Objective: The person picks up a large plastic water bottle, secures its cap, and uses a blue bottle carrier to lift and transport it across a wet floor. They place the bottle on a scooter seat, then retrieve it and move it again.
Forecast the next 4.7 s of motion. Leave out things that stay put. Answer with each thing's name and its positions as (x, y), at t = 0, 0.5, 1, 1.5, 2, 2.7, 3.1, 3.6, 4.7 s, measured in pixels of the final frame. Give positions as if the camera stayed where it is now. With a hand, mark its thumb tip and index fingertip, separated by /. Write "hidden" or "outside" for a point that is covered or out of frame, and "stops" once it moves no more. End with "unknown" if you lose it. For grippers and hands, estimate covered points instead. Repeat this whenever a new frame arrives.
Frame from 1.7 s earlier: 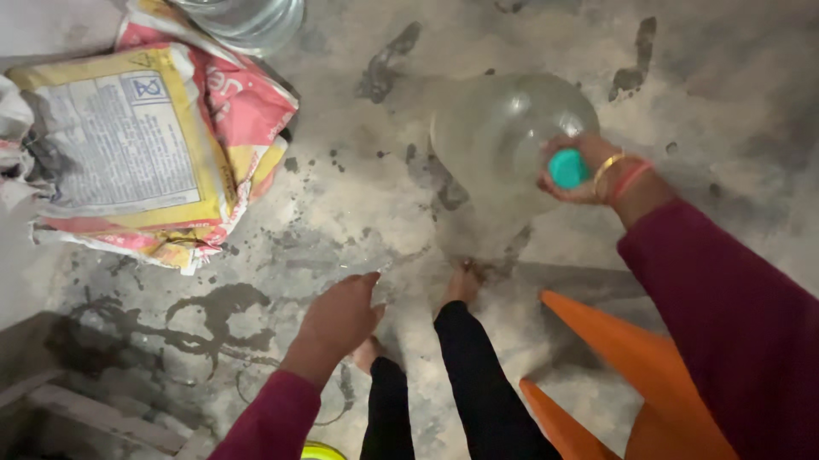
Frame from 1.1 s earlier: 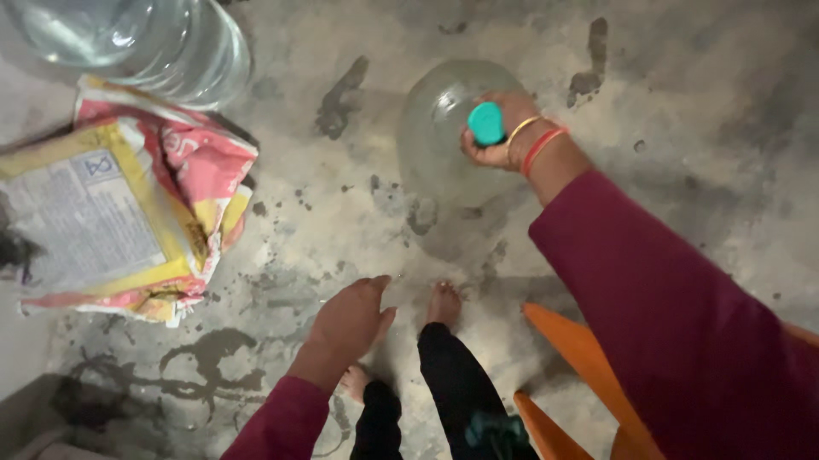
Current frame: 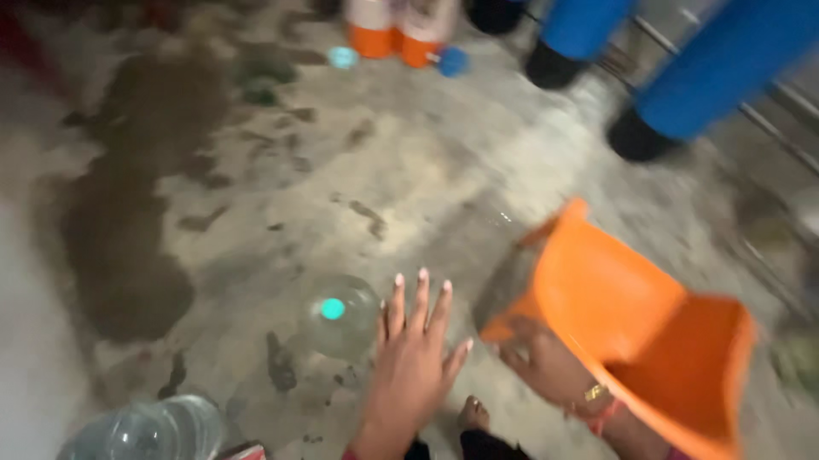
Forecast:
orange plastic chair: (627, 332) (622, 289) stops
left hand: (467, 345)/(443, 285) outside outside outside outside outside unknown
right hand: (501, 350)/(501, 325) outside outside outside outside outside unknown

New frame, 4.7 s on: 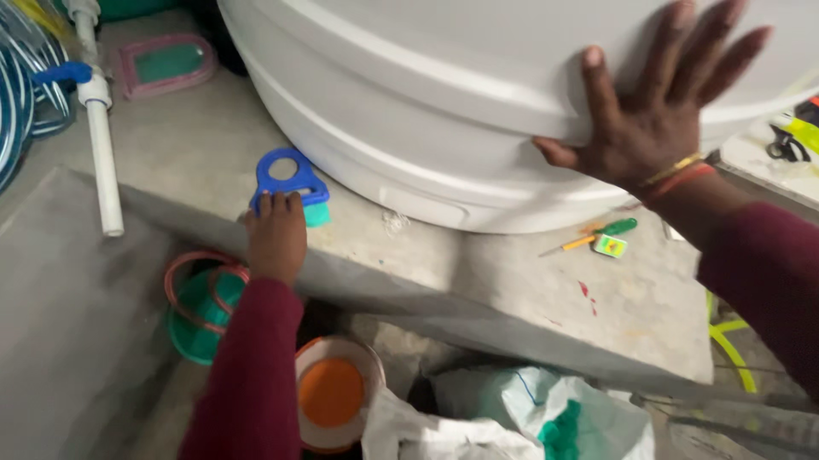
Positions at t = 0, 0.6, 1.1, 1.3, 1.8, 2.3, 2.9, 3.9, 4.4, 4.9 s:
blue plastic bottle carrier handle: (288, 179) (286, 192) outside outside outside outside outside outside outside outside
left hand: (294, 216)/(292, 202) (299, 236)/(287, 207) outside outside outside outside outside outside outside outside
right hand: (548, 152)/(589, 47) (538, 148)/(577, 48) outside outside outside outside outside outside outside outside

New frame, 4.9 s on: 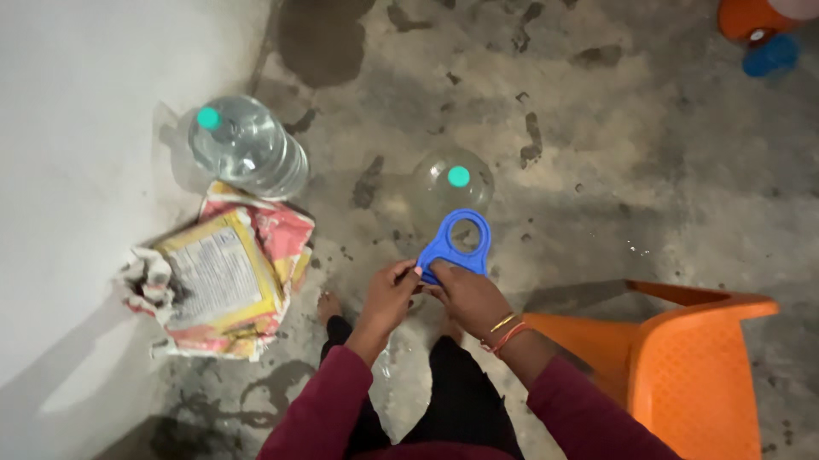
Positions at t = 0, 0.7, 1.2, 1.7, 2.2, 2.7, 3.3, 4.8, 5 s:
large clear water bottle with teal cap: (452, 192) (452, 192) (452, 192) (452, 192) (452, 192) (452, 192) (451, 193) (467, 72) (485, 46)
blue plastic bottle carrier handle: (457, 249) (427, 245) (452, 205) (446, 206) (442, 209) (443, 214) (445, 209) (479, 80) (492, 46)
left hand: (419, 270)/(423, 265) (390, 254)/(393, 249) (395, 226)/(404, 213) (355, 214)/(362, 214) (343, 212)/(349, 215) (348, 203)/(355, 206) (375, 156)/(380, 158) (407, 33)/(407, 41) (446, 16)/(446, 22)
right hand: (426, 292)/(432, 273) (381, 257)/(397, 262) (418, 218)/(426, 224) (417, 213)/(419, 218) (401, 208)/(415, 213) (401, 217)/(417, 220) (412, 212)/(415, 217) (467, 95)/(465, 96) (479, 58)/(478, 62)

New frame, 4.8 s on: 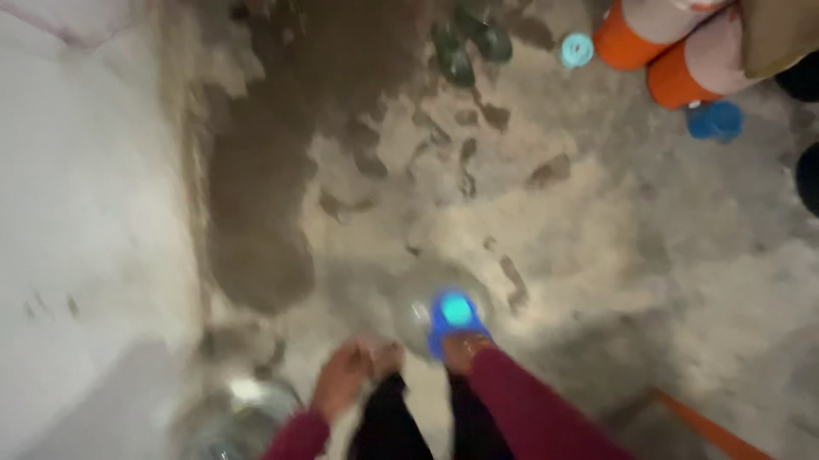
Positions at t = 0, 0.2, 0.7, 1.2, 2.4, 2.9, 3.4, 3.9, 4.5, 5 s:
large clear water bottle with teal cap: (438, 307) (448, 268) (456, 170) (437, 105) outside outside outside outside outside outside
blue plastic bottle carrier handle: (456, 323) (456, 283) (472, 195) (460, 134) outside outside outside outside outside outside
left hand: (371, 350)/(372, 350) (407, 328)/(407, 324) (350, 243)/(352, 243) (356, 128)/(358, 126) (328, 52)/(331, 54) outside outside outside outside outside
right hand: (450, 355)/(446, 346) (449, 309)/(447, 303) (468, 224)/(463, 223) (458, 163)/(456, 161) (393, 17)/(387, 22) outside outside outside outside outside

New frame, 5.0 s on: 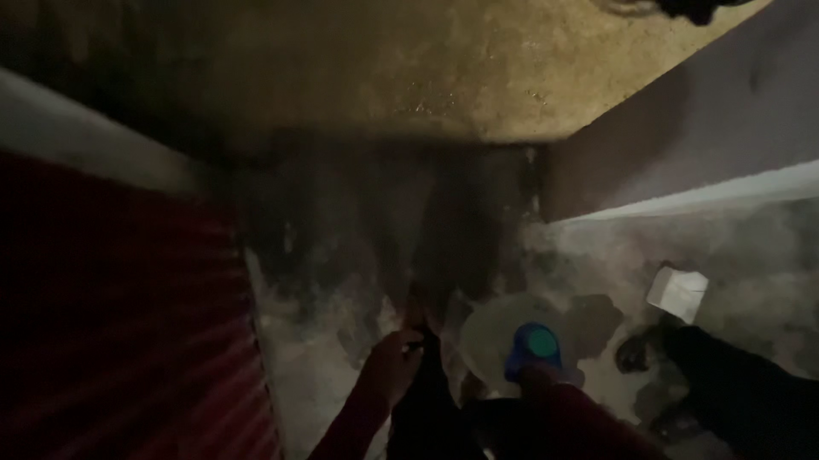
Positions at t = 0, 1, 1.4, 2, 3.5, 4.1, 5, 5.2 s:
large clear water bottle with teal cap: (514, 342) (471, 211) (458, 133) (543, 10) outside outside outside outside
blue plastic bottle carrier handle: (534, 354) (485, 222) (474, 150) (551, 32) (549, 43) outside outside outside
left hand: (420, 351)/(418, 340) (364, 187)/(363, 184) (422, 76)/(415, 78) (427, 24)/(429, 25) outside outside outside outside
right hand: (513, 386)/(512, 381) (475, 248)/(466, 247) (462, 164)/(461, 166) (522, 35)/(525, 35) (529, 36)/(524, 37) outside outside outside

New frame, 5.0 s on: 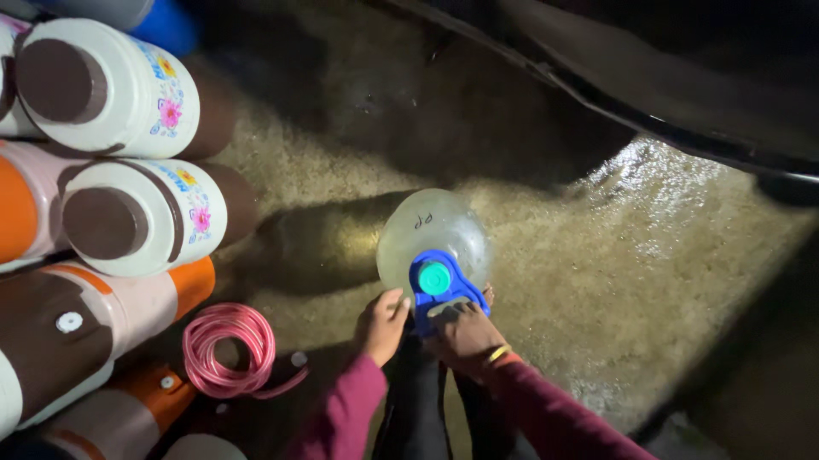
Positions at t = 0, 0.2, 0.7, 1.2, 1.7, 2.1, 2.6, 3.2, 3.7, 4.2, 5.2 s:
large clear water bottle with teal cap: (434, 245) (434, 245) (434, 245) (434, 245) (434, 245) (434, 245) (434, 245) (434, 245) (434, 245) (442, 261) (394, 237)
blue plastic bottle carrier handle: (443, 294) (441, 303) (441, 315) (444, 319) (446, 320) (445, 305) outside outside hidden hidden hidden
left hand: (407, 299)/(399, 291) (410, 267)/(406, 266) (407, 289)/(410, 279) (416, 290)/(415, 282) (419, 298)/(417, 291) (412, 271)/(413, 267) (455, 206)/(464, 198) (439, 269)/(446, 267) (408, 268)/(418, 268) (371, 257)/(383, 260) (299, 246)/(311, 243)
right hand: (430, 342)/(436, 324) (451, 327)/(458, 312) (467, 310)/(462, 306) (468, 314)/(461, 309) (473, 317)/(467, 312) (489, 306)/(475, 306) outside outside (626, 186)/(639, 194) (449, 273)/(434, 278) (364, 289)/(370, 291)

